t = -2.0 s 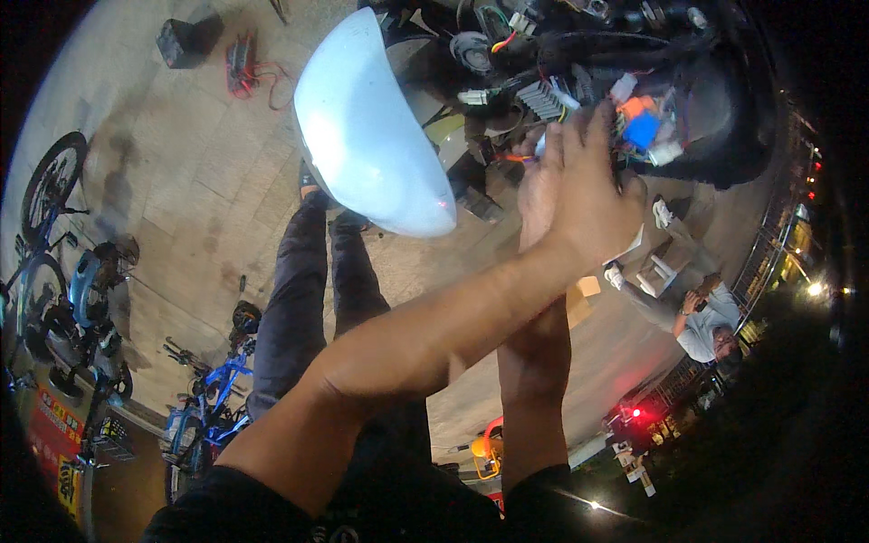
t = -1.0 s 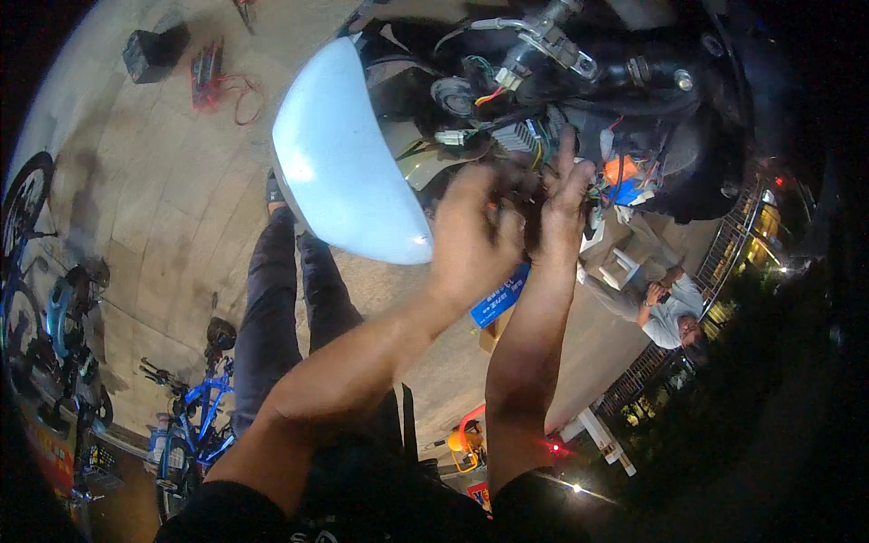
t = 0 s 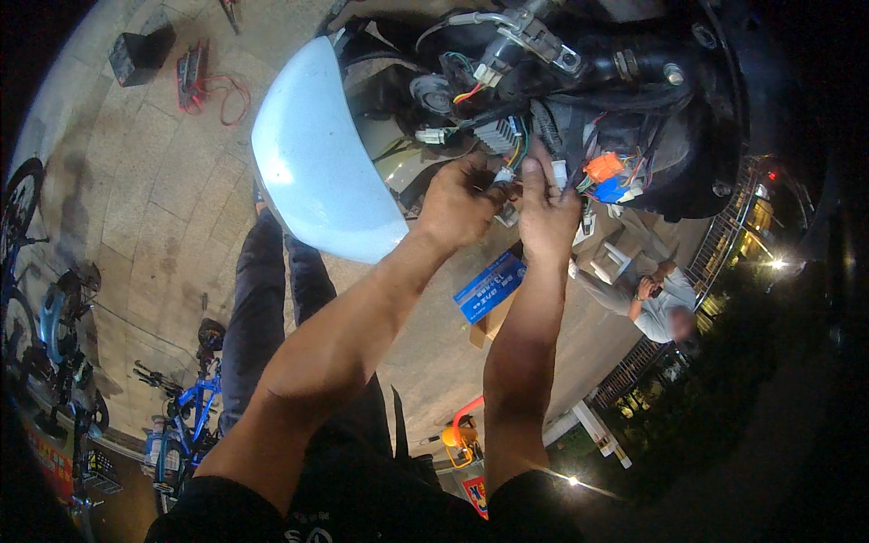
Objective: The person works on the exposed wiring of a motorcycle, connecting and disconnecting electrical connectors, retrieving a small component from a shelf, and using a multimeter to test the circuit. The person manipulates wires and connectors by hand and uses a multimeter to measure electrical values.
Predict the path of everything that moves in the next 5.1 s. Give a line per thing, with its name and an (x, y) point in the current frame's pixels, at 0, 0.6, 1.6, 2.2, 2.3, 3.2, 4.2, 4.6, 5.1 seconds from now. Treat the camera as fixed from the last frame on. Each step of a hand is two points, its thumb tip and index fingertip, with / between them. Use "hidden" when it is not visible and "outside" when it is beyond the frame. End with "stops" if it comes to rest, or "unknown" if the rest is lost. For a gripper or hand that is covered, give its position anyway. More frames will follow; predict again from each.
small white connector with yellow and green wires: (504, 176) (500, 172) hidden hidden hidden hidden hidden hidden (484, 165)
narrow white connector: (559, 172) hidden (549, 182) (564, 193) (566, 194) (560, 195) (561, 207) stops
left hand: (508, 189)/(504, 177) (506, 188)/(503, 176) (496, 169)/(501, 156) (490, 169)/(494, 154) (487, 167)/(491, 152) (488, 163)/(490, 151) (526, 149)/(526, 144) (529, 156)/(525, 148) (557, 233)/(559, 175)
right hand: (527, 163)/(530, 146) (565, 152)/(534, 143) (549, 183)/(518, 163) (578, 194)/(541, 161) (579, 196)/(537, 163) (576, 201)/(565, 194) (581, 186)/(586, 177) (590, 195)/(592, 179) (600, 192)/(603, 171)

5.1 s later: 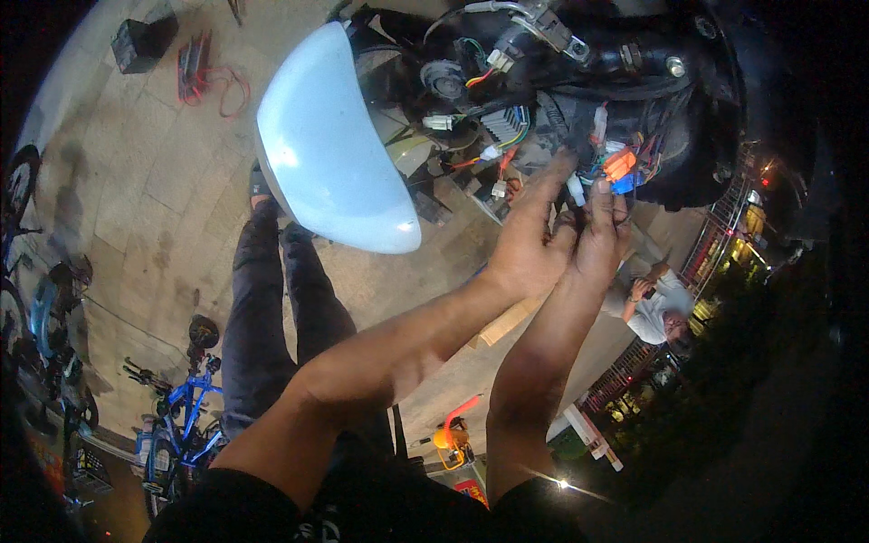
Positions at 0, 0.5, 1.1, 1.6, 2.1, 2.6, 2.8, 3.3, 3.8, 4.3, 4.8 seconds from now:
orange connector: (619, 163) (619, 163) (619, 163) (619, 163) (619, 163) (619, 163) (619, 163) (619, 163) (621, 160) (612, 153) (604, 146)
small white connector with yellow and green wires: (490, 152) (498, 155) (512, 170) (530, 166) (511, 162) (499, 157) (495, 155) hidden hidden hidden hidden
left hand: (561, 219)/(563, 162) (497, 176)/(486, 146) (494, 183)/(501, 169) (526, 176)/(509, 132) (506, 177)/(495, 149) (498, 162)/(495, 142) (495, 164)/(490, 147) (498, 157)/(491, 140) (588, 163)/(584, 138) (579, 152)/(577, 129) (572, 142)/(577, 123)

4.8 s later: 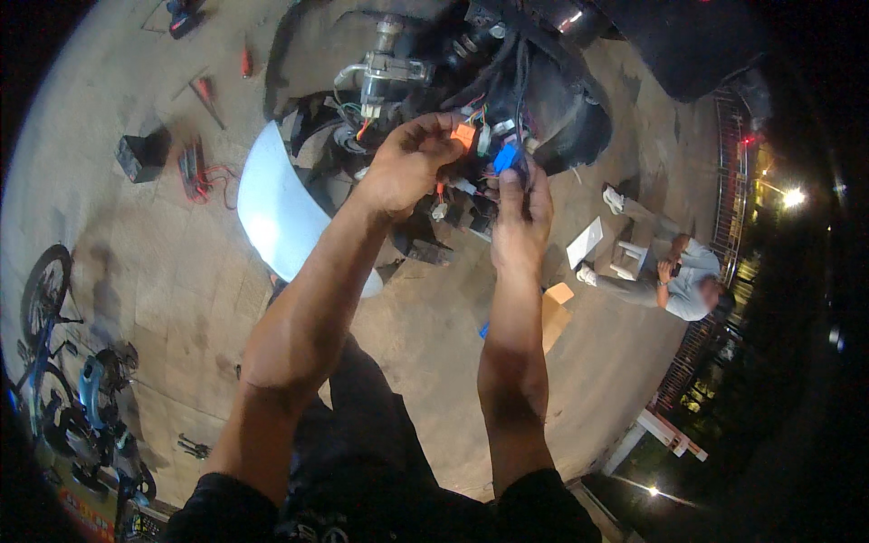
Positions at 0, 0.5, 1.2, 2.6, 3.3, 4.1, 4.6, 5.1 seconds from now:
orange connector: (463, 136) (461, 136) (462, 137) (453, 121) (454, 118) (457, 132) stops
blue connector: (506, 157) (504, 159) (503, 158) (454, 130) (453, 126) (471, 134) stops
translucent white multi-pin connector: (531, 144) (531, 144) (531, 144) (531, 144) (506, 164) (493, 165) stops
left hand: (459, 146)/(465, 128) (455, 142)/(468, 126) (455, 145)/(466, 127) (465, 144)/(458, 124) (454, 137)/(448, 120) (452, 182)/(457, 154) (467, 182)/(468, 152) (478, 181)/(474, 159)
right hand: (509, 169)/(512, 154) (511, 170)/(509, 152) (516, 171)/(508, 153) (514, 177)/(539, 152) (482, 171)/(497, 146) (480, 172)/(486, 150) (476, 176)/(485, 154) (473, 172)/(492, 160)

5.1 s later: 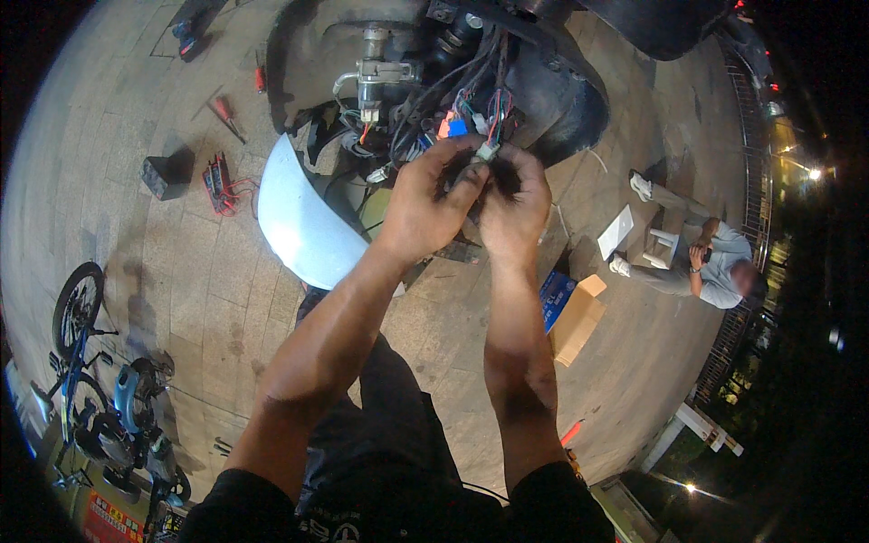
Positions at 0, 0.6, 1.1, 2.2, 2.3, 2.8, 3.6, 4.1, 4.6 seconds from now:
red multimeter: (219, 185) (219, 185) (219, 185) (225, 185) (225, 186) (131, 218) (226, 216) (340, 218) (332, 217)
pair of multimeter probes: (225, 175) (225, 175) (225, 175) (229, 167) (233, 168) (174, 226) (638, 414) (647, 380) (600, 351)
left hand: (480, 174)/(476, 152) (476, 154)/(477, 141) (471, 221)/(474, 184) (231, 199)/(226, 199) (232, 201)/(230, 199) (136, 239)/(141, 229) (201, 250)/(218, 225) (320, 240)/(325, 221) (314, 241)/(316, 211)
right hand: (477, 165)/(496, 152) (483, 175)/(498, 160) (495, 284)/(497, 264) (233, 178)/(239, 165) (237, 180)/(244, 169) (184, 256)/(193, 248) (627, 414)/(633, 396) (651, 414)/(630, 395) (562, 350)/(569, 340)

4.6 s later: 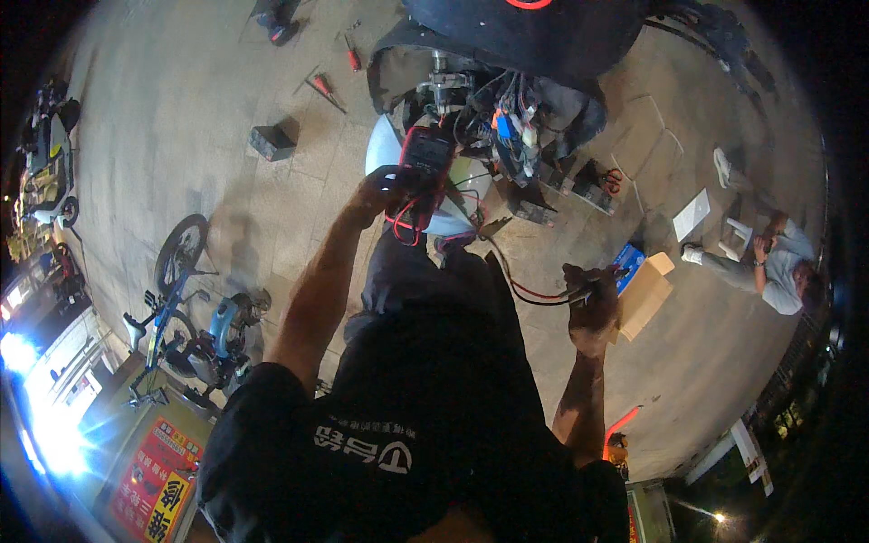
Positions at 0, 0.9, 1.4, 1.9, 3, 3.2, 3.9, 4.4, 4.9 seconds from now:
red multimeter: (421, 176) (446, 150) (440, 151) (440, 161) stops
pair of multimeter probes: (595, 284) (571, 287) (597, 229) (634, 192) (598, 130) (594, 128) (580, 115) (583, 117) (588, 118)
left hand: (408, 193)/(410, 172) (425, 168)/(431, 150) (461, 172)/(463, 160) (540, 198)/(538, 195) (538, 148)/(529, 135) (537, 146)/(529, 134) (534, 151)/(531, 135) stops
right hand: (575, 284)/(581, 277) (556, 288)/(556, 280) (589, 235)/(592, 211) (613, 179)/(623, 171) (600, 119)/(586, 115) (594, 117)/(583, 113) (565, 105)/(566, 103) (570, 102)/(564, 102) (574, 110)/(568, 104)

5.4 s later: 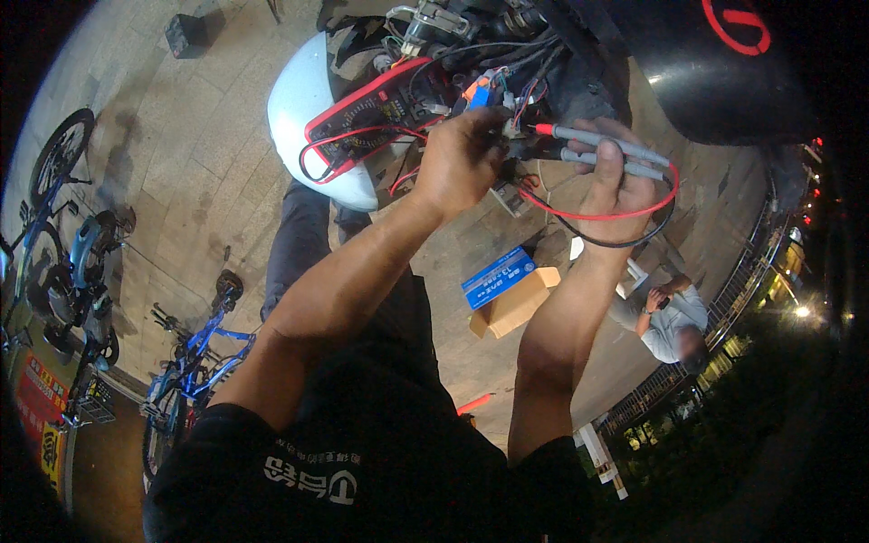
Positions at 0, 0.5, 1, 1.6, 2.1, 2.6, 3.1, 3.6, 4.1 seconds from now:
pair of multimeter probes: (602, 151) (584, 188) (541, 199) (541, 136) (541, 131) (545, 130) (550, 136) stops
blue connector: (481, 98) (481, 98) (481, 98) (481, 98) (481, 98) (481, 98) (486, 104) (488, 110) (507, 124)
translucent white multi-pin connector: (511, 128) (511, 130) hidden hidden (521, 132) (518, 134) (524, 134) stops
left hand: (500, 151)/(505, 123) (499, 150)/(502, 121) (504, 142)/(505, 118) (507, 138)/(499, 122) (489, 153)/(504, 128) (492, 157)/(495, 129) (482, 126)/(469, 94) (485, 132)/(479, 105) (478, 138)/(489, 115)
right hand: (613, 138)/(596, 121) (588, 199)/(587, 168) (542, 224)/(532, 189) (513, 147)/(517, 125) (517, 142)/(513, 118) (506, 146)/(505, 136) (510, 145)/(517, 134) (511, 142)/(523, 130) (513, 140)/(523, 128)

